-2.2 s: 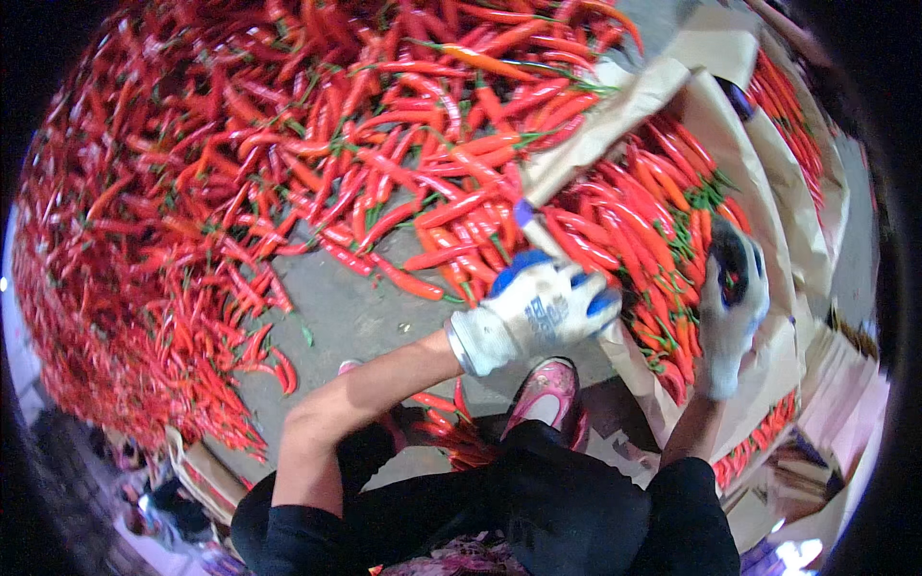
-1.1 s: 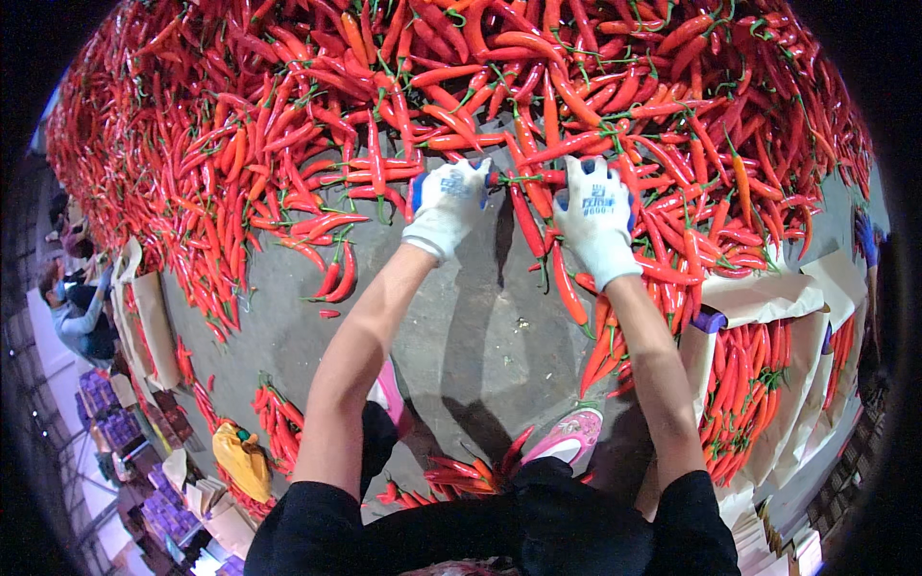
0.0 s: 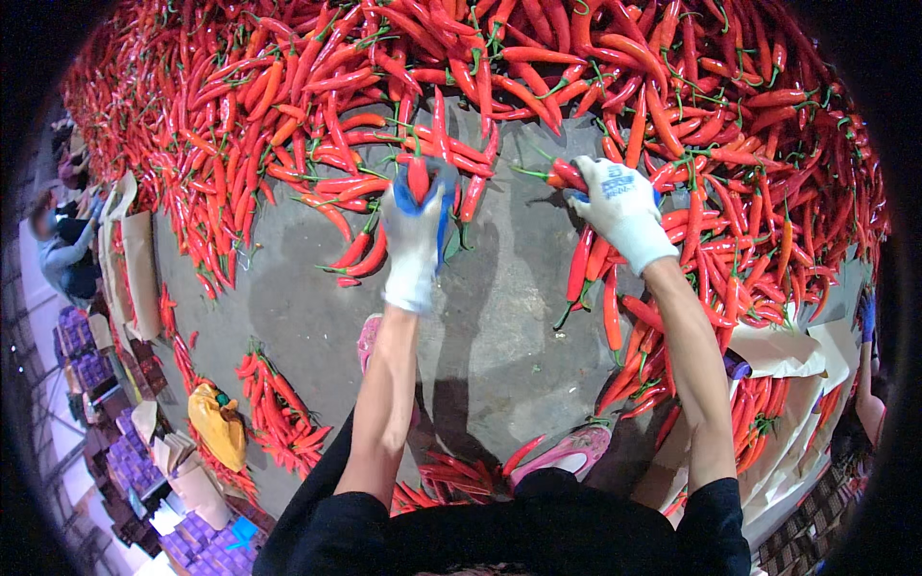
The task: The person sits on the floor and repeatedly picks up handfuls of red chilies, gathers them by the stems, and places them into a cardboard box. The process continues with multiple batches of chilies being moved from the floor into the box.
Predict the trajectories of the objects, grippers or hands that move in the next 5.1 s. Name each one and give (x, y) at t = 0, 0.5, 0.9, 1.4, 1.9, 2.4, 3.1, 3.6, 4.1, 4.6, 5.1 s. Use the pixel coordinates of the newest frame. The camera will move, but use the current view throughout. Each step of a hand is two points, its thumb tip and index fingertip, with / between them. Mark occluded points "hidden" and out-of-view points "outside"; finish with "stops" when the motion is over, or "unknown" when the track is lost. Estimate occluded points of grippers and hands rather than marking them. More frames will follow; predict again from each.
bunch of red chilies: (568, 176) (642, 205) (635, 171) (519, 215) (602, 184) (526, 226) (497, 236) (451, 150) (506, 214) (377, 251) (452, 281)
bunch of red chilies: (419, 180) (501, 218) (537, 256) (477, 312) (474, 241) (411, 283) (449, 255) (427, 193) (466, 252) (370, 301) (430, 327)
left hand: (449, 172)/(435, 168) (495, 223)/(496, 184) (522, 256)/(542, 241) (492, 330)/(491, 293) (489, 259)/(474, 219) (421, 266)/(416, 257) (465, 248)/(468, 252) (441, 175)/(449, 181) (482, 235)/(486, 247) (379, 282)/(379, 281) (443, 320)/(453, 325)
right hand: (574, 197)/(585, 171) (665, 176)/(642, 169) (623, 177)/(614, 166) (539, 204)/(514, 196) (613, 177)/(596, 160) (514, 250)/(512, 218) (492, 261)/(505, 230) (447, 172)/(472, 153) (501, 235)/(505, 220) (383, 273)/(370, 229) (455, 314)/(450, 284)

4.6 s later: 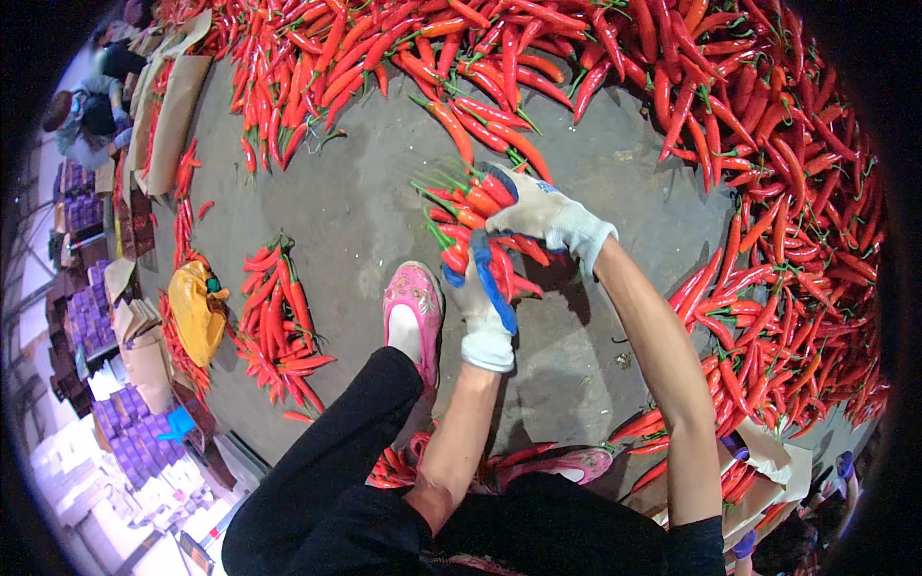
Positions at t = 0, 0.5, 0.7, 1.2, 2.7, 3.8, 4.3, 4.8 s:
bunch of red chilies: (487, 202) (562, 270) (536, 155) (591, 253) (621, 305) (599, 290) (537, 221) (519, 230)
bunch of red chilies: (461, 251) (524, 307) (494, 189) (544, 269) (536, 285) (534, 286) (449, 271) (467, 293)
left hand: (479, 235)/(480, 235) (542, 306)/(549, 315) (513, 183)/(513, 184) (563, 265)/(549, 253) (555, 287)/(556, 277) (534, 305)/(529, 270) (473, 272)/(466, 275) (490, 284)/(483, 282)
right hand: (488, 228)/(484, 175) (559, 306)/(552, 270) (530, 177)/(540, 146) (577, 271)/(585, 239) (612, 303)/(606, 293) (591, 315)/(617, 277) (556, 231)/(536, 191) (543, 247)/(519, 202)

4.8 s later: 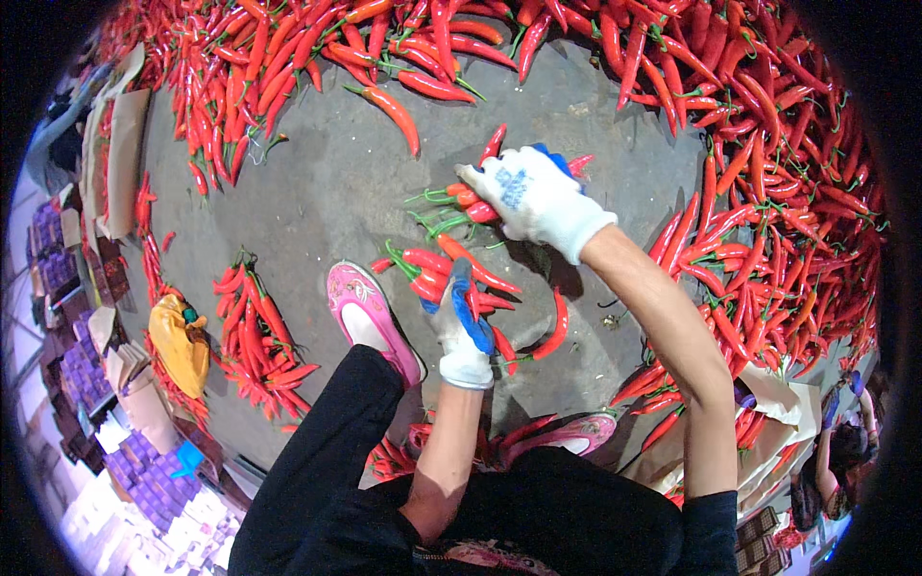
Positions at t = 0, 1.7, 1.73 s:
bunch of red chilies: (478, 202) (657, 252) (675, 269)
bunch of red chilies: (435, 276) (556, 216) (591, 228)
left hand: (458, 263)/(450, 262) (570, 238)/(583, 209) (593, 249)/(608, 220)
right hand: (507, 216)/(474, 173) (624, 264)/(662, 229) (641, 277)/(678, 246)

